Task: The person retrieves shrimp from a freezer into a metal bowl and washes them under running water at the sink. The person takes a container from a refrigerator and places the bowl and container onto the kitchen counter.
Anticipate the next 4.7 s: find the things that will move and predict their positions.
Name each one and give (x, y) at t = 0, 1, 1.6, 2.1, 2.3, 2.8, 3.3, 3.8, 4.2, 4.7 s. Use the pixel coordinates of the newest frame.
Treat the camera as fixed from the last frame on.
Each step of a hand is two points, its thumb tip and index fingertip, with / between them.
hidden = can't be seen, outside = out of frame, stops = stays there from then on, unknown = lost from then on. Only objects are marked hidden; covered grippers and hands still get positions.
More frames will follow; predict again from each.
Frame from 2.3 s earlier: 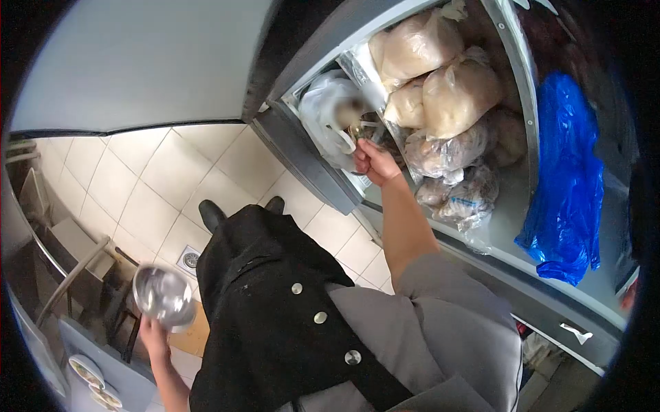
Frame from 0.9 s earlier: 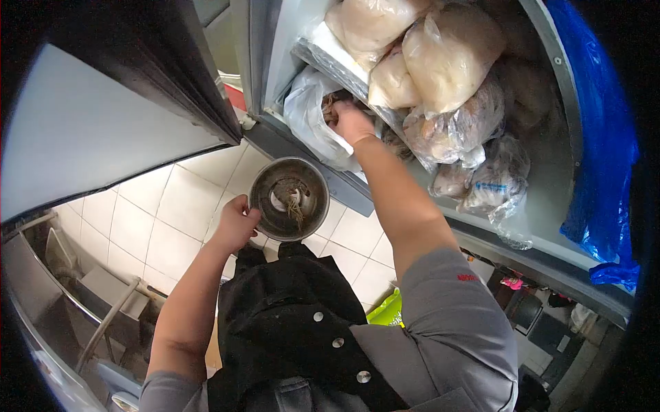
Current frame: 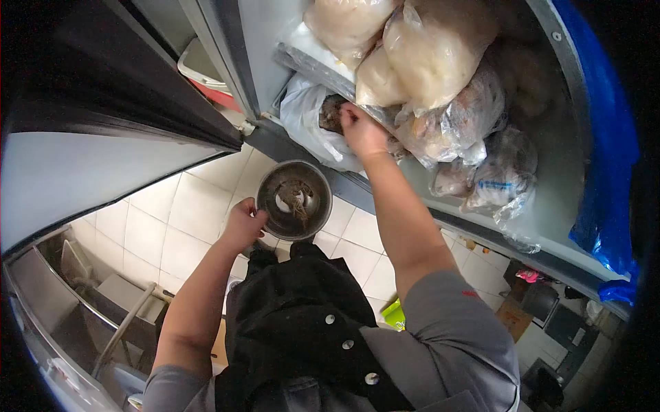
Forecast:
metal bowl: (295, 201) (296, 200) (305, 183) (294, 187) (284, 189) (276, 189) (288, 191) (289, 193) (297, 190) (312, 192)
raw shrimp: (296, 200) (297, 198) (305, 180) hidden hidden hidden hidden hidden hidden hidden
raw shrimp: hidden (345, 116) (346, 167) (291, 192) (280, 194) (272, 194) (284, 195) (285, 197) (293, 194) (309, 197)
raw shrimp: hidden hidden hidden hidden hidden hidden hidden hidden (352, 132) (373, 154)
left hand: (265, 212)/(263, 215) (266, 211)/(259, 217) (277, 193)/(271, 199) (265, 199)/(261, 206) (255, 202)/(251, 207) (246, 202)/(243, 207) (258, 202)/(254, 207) (259, 204)/(251, 211) (268, 200)/(259, 207) (282, 200)/(273, 206)
right hand: (344, 115)/(347, 112) (351, 114)/(351, 115) (356, 173)/(350, 173) (328, 109)/(333, 102) (324, 86)/(331, 66) (317, 91)/(320, 72) (316, 114)/(316, 109) (323, 117)/(330, 106) (367, 125)/(372, 125) (401, 150)/(397, 156)

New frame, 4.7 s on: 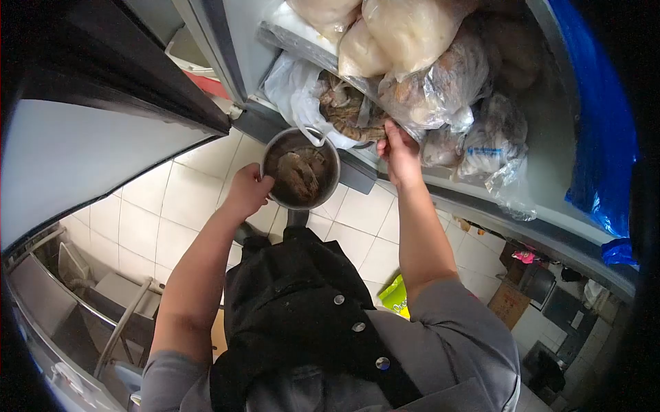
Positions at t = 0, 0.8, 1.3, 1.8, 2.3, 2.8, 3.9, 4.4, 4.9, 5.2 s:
metal bowl: (300, 169) (296, 170) (275, 173) (267, 162) (271, 167) (270, 170) (272, 173) (280, 163) (300, 167) (295, 166)
raw shrimp: (360, 128) (309, 165) hidden hidden hidden hidden hidden hidden hidden hidden
raw shrimp: hidden hidden hidden hidden hidden hidden hidden (343, 102) (355, 113) (295, 163)
left hand: (270, 177)/(261, 185) (263, 181)/(262, 186) (243, 188)/(241, 193) (237, 177)/(235, 183) (239, 182)/(238, 187) (240, 185)/(237, 189) (240, 187)/(238, 189) (249, 175)/(239, 182) (268, 175)/(260, 182) (264, 176)/(257, 183)
right hand: (388, 123)/(384, 129) (339, 154)/(342, 164) (306, 65)/(310, 52) (312, 66)/(311, 46) (307, 68)/(308, 45) (298, 61)/(298, 45) (327, 63)/(338, 50) (346, 116)/(358, 103) (370, 138)/(382, 132) (321, 93)/(331, 86)

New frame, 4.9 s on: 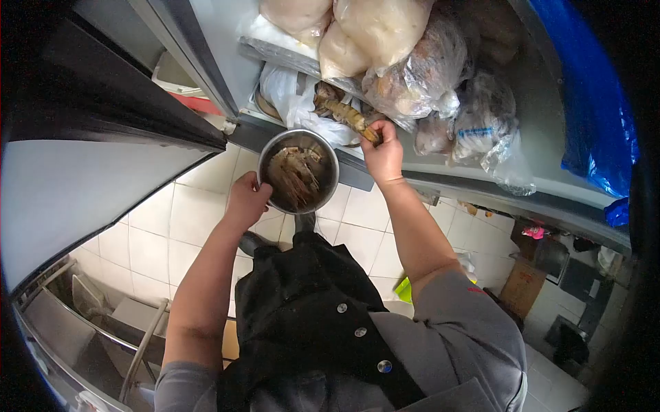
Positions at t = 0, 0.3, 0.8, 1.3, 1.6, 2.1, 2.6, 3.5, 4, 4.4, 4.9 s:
metal bowl: (298, 172) (289, 171) (257, 172) (256, 176) (260, 176) (260, 177) (264, 167) (252, 164) (256, 162) (266, 167) (280, 178)
raw shrimp: (344, 112) (292, 169) hidden hidden hidden hidden hidden hidden hidden hidden hidden
left hand: (268, 184)/(261, 192) (264, 186)/(258, 193) (246, 188)/(239, 197) (247, 190)/(240, 198) (251, 190)/(243, 199) (247, 194)/(242, 201) (250, 188)/(247, 194) (242, 190)/(240, 193) (245, 187)/(240, 193) (251, 191)/(248, 196) (254, 194)/(247, 201)
right hand: (363, 135)/(374, 128) (309, 98)/(318, 89) (340, 78)/(346, 64) (342, 72)/(355, 56) (318, 96)/(328, 85) (320, 62)/(327, 49) (329, 61)/(337, 49) (293, 69)/(297, 51) (306, 63)/(310, 45) (332, 84)/(344, 66) (334, 122)/(344, 108)

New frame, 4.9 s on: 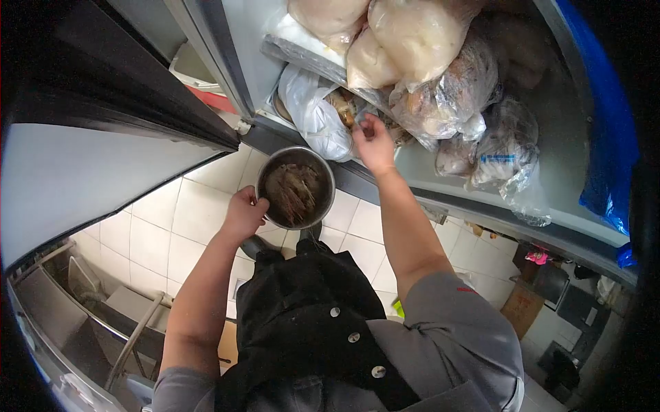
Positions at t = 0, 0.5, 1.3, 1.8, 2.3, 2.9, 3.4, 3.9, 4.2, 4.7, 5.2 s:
metal bowl: (296, 187) (295, 192) (290, 197) (246, 235) (184, 400) outside outside hidden hidden hidden hidden
white plastic bag of shrimp: (318, 113) (318, 113) (319, 113) (332, 111) (329, 111) (316, 126) (322, 111) (323, 112) (324, 114) (325, 115) (327, 120)
left hand: (265, 199)/(256, 206) (266, 205)/(264, 209) (258, 209)/(253, 214) (241, 238)/(244, 232) (206, 383)/(204, 375) outside (218, 359)/(229, 360) (318, 133)/(319, 113) (299, 114)/(289, 104) (293, 80)/(295, 88) (297, 75)/(298, 92)
right hand: (353, 133)/(363, 119) (325, 111)/(335, 99) (338, 137)/(342, 131) (366, 118)/(369, 111) (359, 127)/(368, 131) (346, 142)/(343, 140) (352, 120)/(373, 104) (403, 99)/(405, 90) (369, 128)/(378, 113) (336, 134)/(340, 127) (347, 104)/(358, 94)

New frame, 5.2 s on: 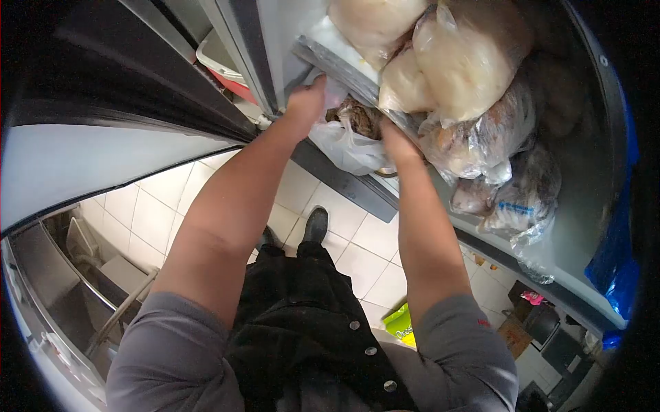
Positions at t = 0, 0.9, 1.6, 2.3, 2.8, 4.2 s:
white plastic bag of shrimp: (351, 132) (338, 124) (332, 126) (330, 125) (338, 129) (349, 124)
left hand: (327, 81)/(326, 98) (306, 66)/(315, 75) (316, 73)/(318, 78) (317, 75)/(321, 84) (324, 83)/(322, 80) (346, 132)/(343, 125)
right hand: (373, 119)/(386, 109) (348, 105)/(353, 100) (352, 103)/(346, 84) (354, 116)/(348, 101) (381, 144)/(382, 135) (397, 113)/(399, 111)

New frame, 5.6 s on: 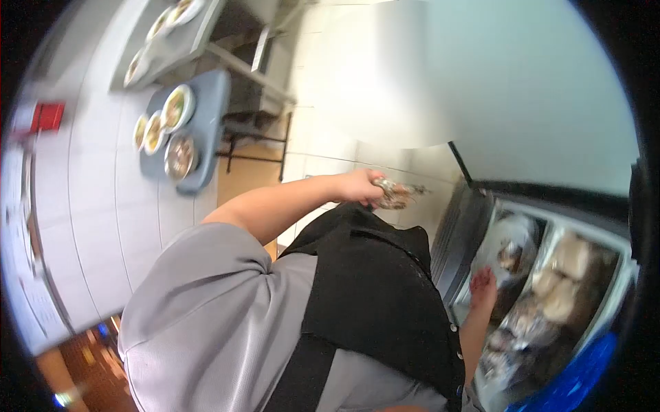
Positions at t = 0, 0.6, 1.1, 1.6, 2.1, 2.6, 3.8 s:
clear bag of seafood: hidden hidden hidden hidden (490, 298) (499, 292) (503, 264)
raw shrimp: (395, 193) (174, 163) hidden hidden hidden hidden hidden
left hand: (380, 196)/(389, 192) (169, 169)/(176, 167) (263, 182)/(260, 192) (470, 214)/(467, 206) (508, 231)/(504, 221) (493, 260)/(501, 254) (530, 230)/(527, 223)
right hand: (493, 270)/(487, 268) (473, 235)/(468, 237) (463, 275)/(459, 275) (504, 311)/(503, 314) (519, 322)/(519, 318) (521, 325)/(525, 315) (522, 285)/(527, 279)

